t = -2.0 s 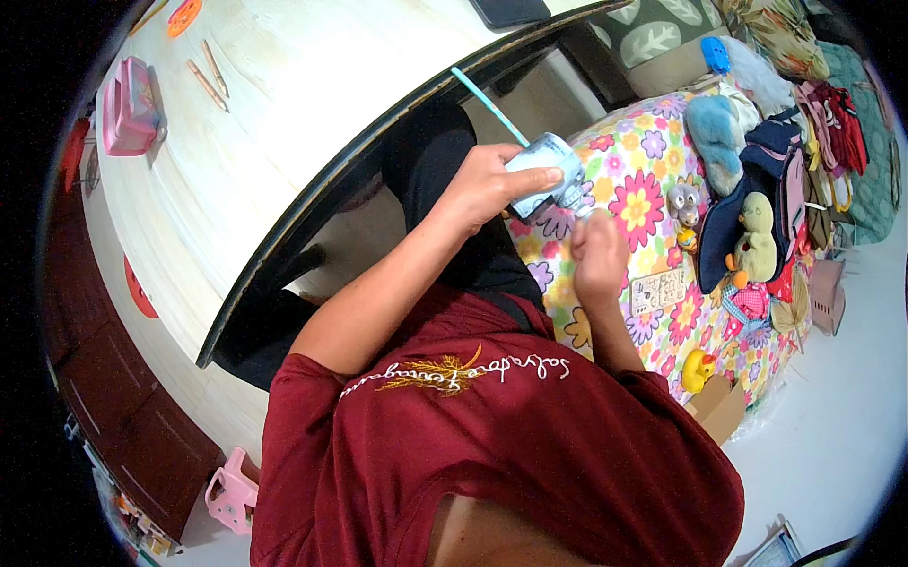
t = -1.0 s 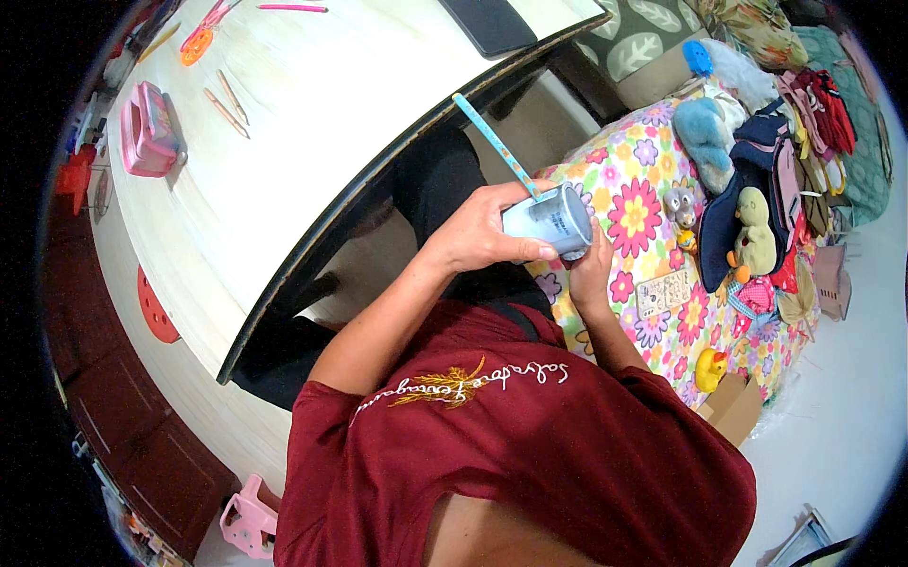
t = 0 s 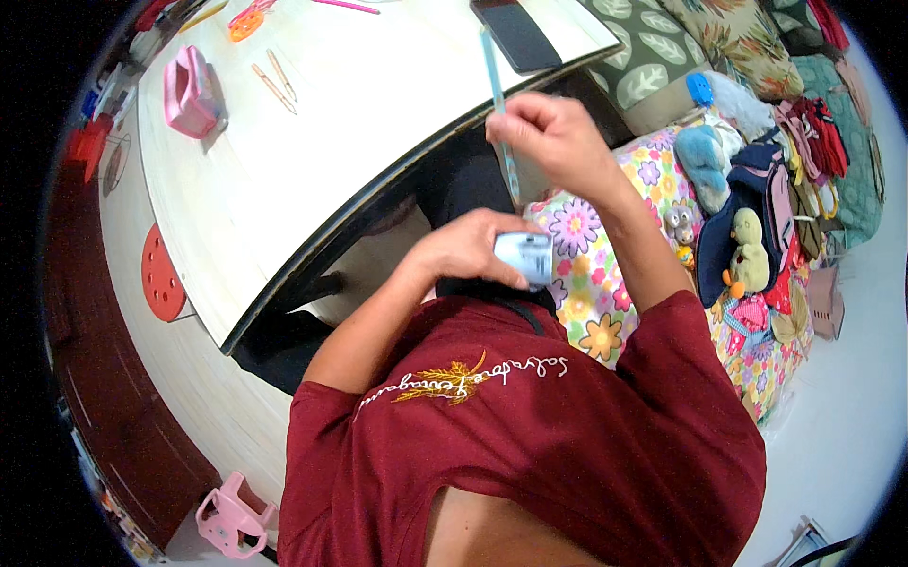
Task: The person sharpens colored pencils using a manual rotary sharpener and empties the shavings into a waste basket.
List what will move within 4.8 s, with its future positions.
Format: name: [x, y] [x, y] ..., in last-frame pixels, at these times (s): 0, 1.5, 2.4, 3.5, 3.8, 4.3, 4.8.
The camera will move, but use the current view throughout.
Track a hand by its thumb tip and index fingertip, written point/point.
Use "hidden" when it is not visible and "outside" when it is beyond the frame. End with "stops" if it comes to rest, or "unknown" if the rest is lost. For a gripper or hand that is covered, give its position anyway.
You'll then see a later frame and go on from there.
light blue rotary pencil sharpener: [525, 259] [290, 230] [290, 230] [290, 231] [289, 232] [297, 225] [321, 229]
blue patterned pencil: [501, 120] [327, 81] stops
bright pink pencil: [346, 6] [346, 6] [346, 6] [346, 6] [343, 5] [330, 17] [329, 126]
left hand: [520, 287]/[539, 241] [280, 264]/[291, 201] [284, 266]/[290, 201] [282, 266]/[300, 204] [289, 268]/[294, 202] [298, 257]/[294, 197] [339, 260]/[305, 200]
right hand: [490, 125]/[493, 137] [325, 82]/[337, 96] [324, 82]/[338, 95] [330, 83]/[350, 71] [369, 10]/[381, 2] [367, 32]/[378, 36] outside/[353, 8]

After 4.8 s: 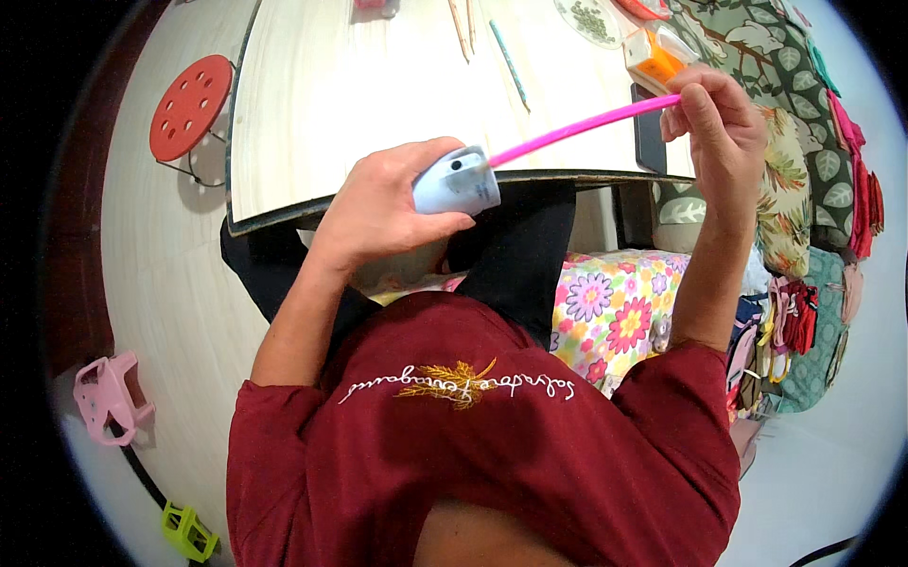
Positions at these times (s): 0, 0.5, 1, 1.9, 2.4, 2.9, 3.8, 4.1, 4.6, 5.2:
light blue rotary pencil sharpener: [458, 184] [502, 244] [560, 280] [590, 270] [594, 266] [593, 266] [588, 263] [604, 266] [594, 266] [602, 265]
bright pink pencil: [582, 128] [607, 221] [584, 208] [611, 214] [610, 210] [614, 210] [615, 210] [622, 212] stops
left hand: [460, 222]/[458, 148] [491, 275]/[505, 208] [564, 310]/[559, 265] [610, 275]/[588, 270] [607, 267]/[588, 263] [613, 264]/[597, 258] [611, 263]/[599, 254] stops
right hand: [691, 87]/[667, 78] [653, 145]/[665, 138] [608, 160]/[593, 134] [581, 296]/[572, 300] [594, 304]/[580, 307] [576, 303]/[559, 311] [604, 282]/[590, 290] [612, 301]/[589, 316] [576, 303]/[562, 311] [609, 298]/[586, 314]

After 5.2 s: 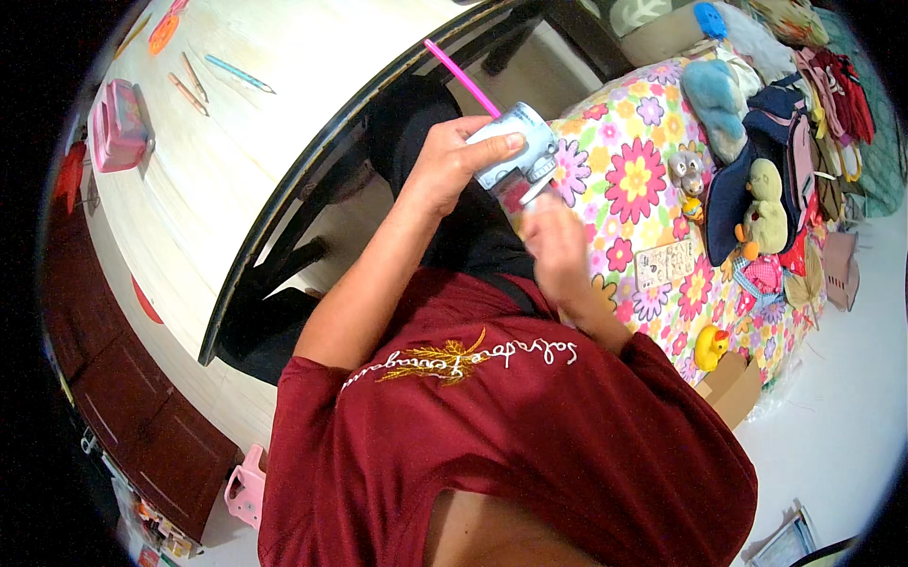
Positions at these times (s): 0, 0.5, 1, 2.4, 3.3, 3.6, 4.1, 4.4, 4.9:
light blue rotary pencil sharpener: [514, 150] [535, 166] [515, 193] [179, 275] [186, 283] stops
blue patterned pencil: [240, 74] [240, 74] [240, 74] [240, 74] [228, 50] [191, 69] [207, 60] [190, 86] [189, 78]
bright pink pencil: [464, 79] [482, 80] [434, 101] [277, 43] [249, 36] [212, 51] [228, 43] [208, 70] [209, 64]
left hand: [520, 139]/[517, 133] [541, 163]/[540, 144] [516, 227]/[505, 178] [166, 291]/[161, 263] [178, 308]/[174, 274] stops
right hand: [546, 190]/[536, 220] [544, 206]/[535, 235] [530, 204]/[521, 205] [251, 63]/[293, 47] [239, 50]/[268, 29] [189, 71]/[211, 51] [213, 49]/[242, 25] [197, 100]/[216, 55] [208, 79]/[223, 52]

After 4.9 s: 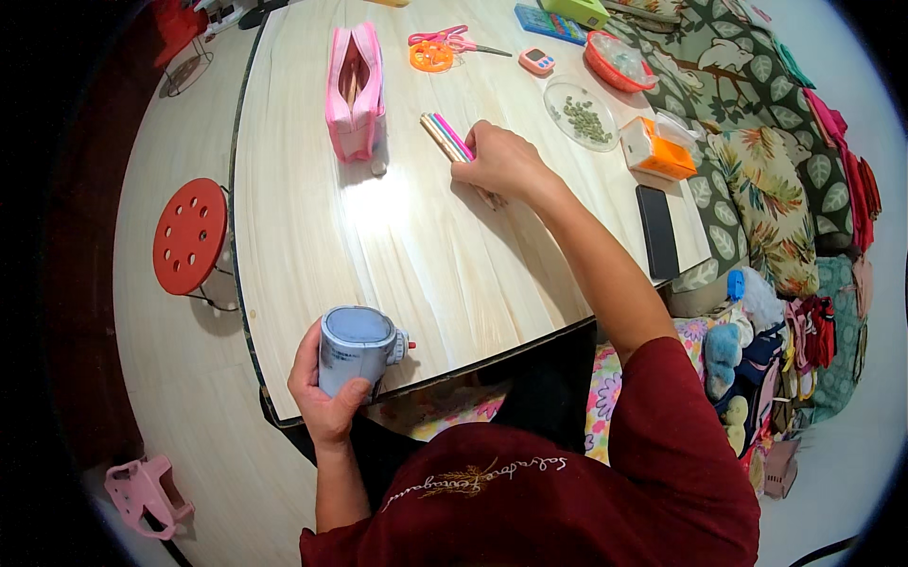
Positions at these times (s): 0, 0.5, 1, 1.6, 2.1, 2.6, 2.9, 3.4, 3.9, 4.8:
light blue rotary pencil sharpener: [357, 350] [358, 349] [358, 348] [357, 345] [316, 367] [424, 183] [353, 165] hidden hidden hidden
blue patterned pencil: [460, 153] [461, 151] [463, 149] [502, 113] [515, 183] [491, 182] [427, 149] hidden hidden hidden
bright pink pencil: [467, 153] [470, 152] [473, 148] [510, 123] [517, 191] [501, 201] [445, 177] hidden hidden hidden
right hand: [463, 169]/[479, 154] [462, 167]/[480, 159] [465, 150]/[481, 151] [500, 127]/[501, 124] [513, 186]/[498, 205] [502, 207]/[464, 210] [463, 207]/[418, 150] unknown

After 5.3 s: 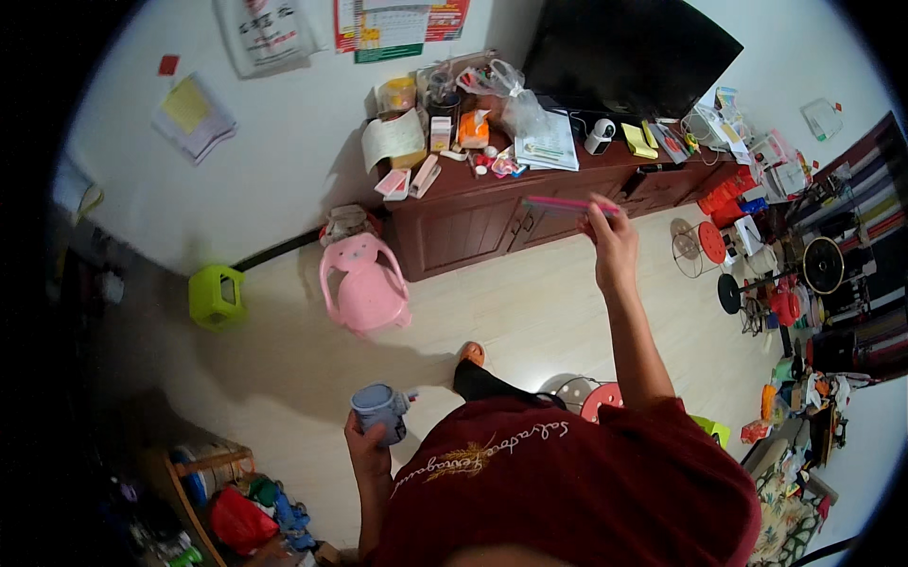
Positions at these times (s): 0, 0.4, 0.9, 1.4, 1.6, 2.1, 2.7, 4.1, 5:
light blue rotary pencil sharpener: [379, 412] [401, 243] [419, 138] [418, 129] [425, 124] [467, 96] [558, 146] [682, 240] [656, 428]
blue patterned pencil: [565, 208] [524, 43] hidden hidden hidden hidden hidden hidden hidden
bright pink pencil: [573, 203] [525, 38] [494, 62] hidden hidden hidden hidden hidden hidden
left hand: [383, 426]/[373, 393] [405, 256]/[398, 235] [420, 139]/[421, 140] [419, 128]/[419, 132] [425, 122]/[426, 126] [466, 98]/[465, 97] [557, 151]/[562, 146] [672, 233]/[686, 260] [650, 420]/[647, 432]
right hand: [596, 203]/[591, 196] [530, 38]/[532, 34] [493, 61]/[497, 62] [492, 72]/[500, 70] [489, 78]/[493, 74] [521, 74]/[521, 76] [559, 153]/[576, 153] [673, 249]/[697, 250] [638, 434]/[658, 429]

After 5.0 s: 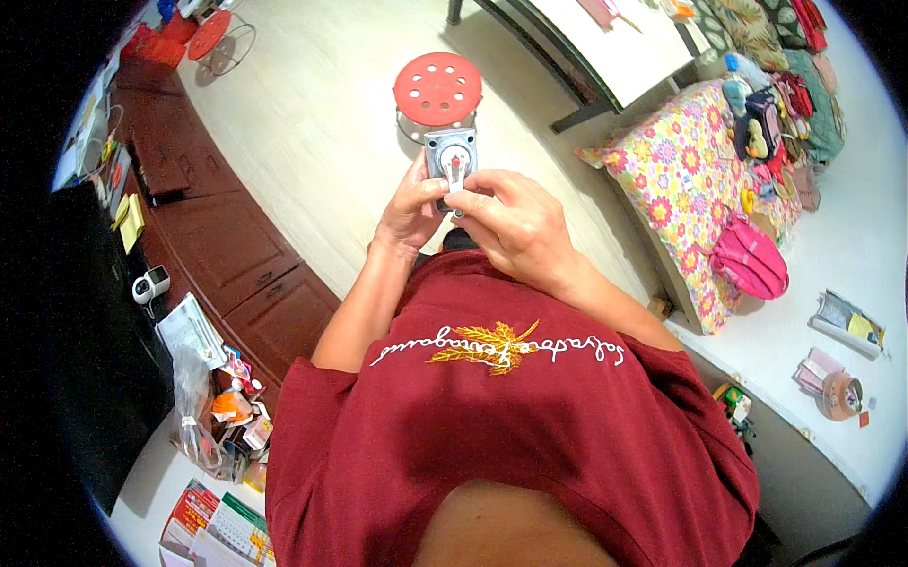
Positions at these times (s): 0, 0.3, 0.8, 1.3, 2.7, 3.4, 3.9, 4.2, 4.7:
light blue rotary pencil sharpener: [451, 164] [490, 173] [468, 172] [426, 181] [383, 186] [371, 176] [362, 161] [363, 155] [387, 143]
left hand: [439, 181]/[458, 143] [468, 179]/[495, 156] [459, 183]/[477, 155] [425, 191]/[432, 168] [383, 193]/[392, 171] [382, 193]/[374, 163] [375, 179]/[354, 139] [376, 180]/[364, 135] [398, 172]/[394, 128]
right hand: [466, 219]/[454, 198] [506, 207]/[510, 191] [497, 194]/[499, 187] [454, 199]/[455, 193] [403, 189]/[394, 170] [378, 192]/[392, 170] [367, 182]/[383, 152] [372, 173]/[381, 142] [383, 160]/[401, 118]

